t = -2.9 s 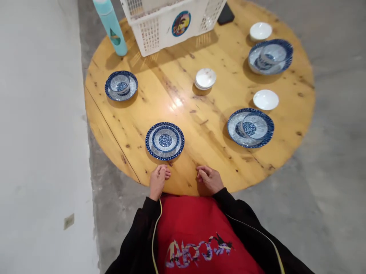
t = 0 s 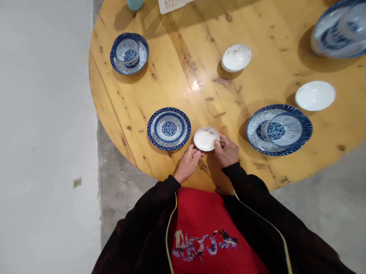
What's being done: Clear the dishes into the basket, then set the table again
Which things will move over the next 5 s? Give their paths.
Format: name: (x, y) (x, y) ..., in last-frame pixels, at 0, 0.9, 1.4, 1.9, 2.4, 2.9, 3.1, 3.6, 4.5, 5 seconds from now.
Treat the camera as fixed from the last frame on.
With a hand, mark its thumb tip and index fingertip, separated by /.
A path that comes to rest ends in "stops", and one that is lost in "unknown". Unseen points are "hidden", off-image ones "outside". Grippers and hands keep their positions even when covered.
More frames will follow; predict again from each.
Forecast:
small white dish: (236, 58) (236, 58) (236, 58) (236, 58) (227, 70) (185, 146) (145, 177) (114, 172) (117, 112) (131, 89)
left hand: (201, 151)/(200, 146) (200, 152)/(198, 145) (187, 158)/(189, 157) (186, 160)/(188, 156) (188, 163)/(189, 158) (171, 170)/(175, 163) (140, 183)/(147, 170) (109, 176)/(117, 166) (113, 116)/(120, 113) (129, 94)/(131, 95)
right hand: (215, 140)/(213, 136) (216, 138)/(215, 135) (237, 95)/(234, 96) unknown

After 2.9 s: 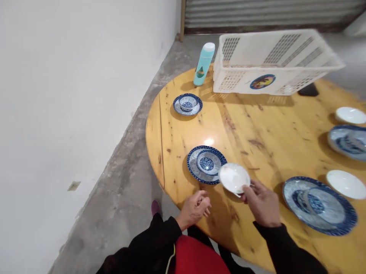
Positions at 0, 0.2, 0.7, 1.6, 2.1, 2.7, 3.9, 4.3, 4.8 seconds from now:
small white dish: (234, 178) (184, 194) (150, 177) (172, 130) (187, 119) (190, 120) stops
left hand: (209, 200)/(210, 195) (176, 199)/(179, 191) (144, 180)/(149, 175) (166, 133)/(170, 134) (181, 123)/(182, 125) (184, 124)/(182, 124) stops
right hand: (242, 186)/(240, 182) (194, 200)/(194, 195) (159, 183)/(160, 180) (174, 140)/(175, 142) (186, 129)/(188, 132) (189, 129)/(191, 131) stops

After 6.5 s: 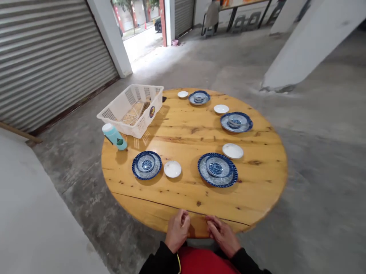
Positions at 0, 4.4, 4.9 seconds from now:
left hand: (189, 217)/(190, 220) (237, 66)/(234, 70) (211, 66)/(209, 69)

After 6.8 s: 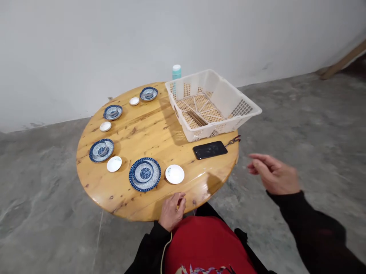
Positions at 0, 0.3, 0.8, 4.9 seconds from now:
bunch of wooden chopsticks: (197, 118) (197, 118) (197, 118) (212, 161)
left hand: (184, 200)/(187, 197) (175, 195)/(177, 192) (175, 194)/(175, 193) unknown
right hand: (251, 160)/(247, 158) (237, 109)/(236, 109) (204, 117)/(210, 116) (199, 163)/(199, 164)

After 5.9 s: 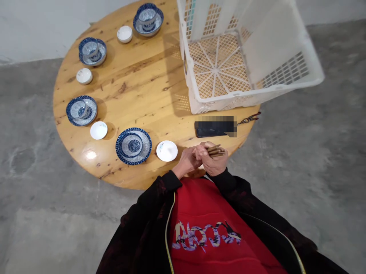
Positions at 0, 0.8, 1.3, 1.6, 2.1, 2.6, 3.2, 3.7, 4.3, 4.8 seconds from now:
bunch of wooden chopsticks: (212, 151) (192, 140) (187, 139) (188, 140) (195, 143) (195, 144) (191, 141) (181, 139) (152, 144) (148, 143)
pair of wooden chopsticks: hidden hidden hidden hidden hidden hidden (205, 140) (208, 151) (224, 150) (213, 150)
left hand: (206, 159)/(200, 160) (196, 163)/(191, 169) (188, 160)/(187, 162) (189, 161)/(188, 161) (190, 163)/(188, 164) (193, 164)/(188, 164) (188, 161)/(188, 169) (183, 157)/(184, 163) (160, 164)/(164, 165) (156, 162)/(160, 165)
right hand: (195, 147)/(198, 156) (183, 134)/(187, 135) (180, 146)/(190, 147) (186, 147)/(188, 144) (191, 149)/(199, 145) (195, 148)/(200, 147) (199, 145)/(205, 153) (206, 148)/(208, 155) (217, 149)/(217, 151) (210, 149)/(210, 150)

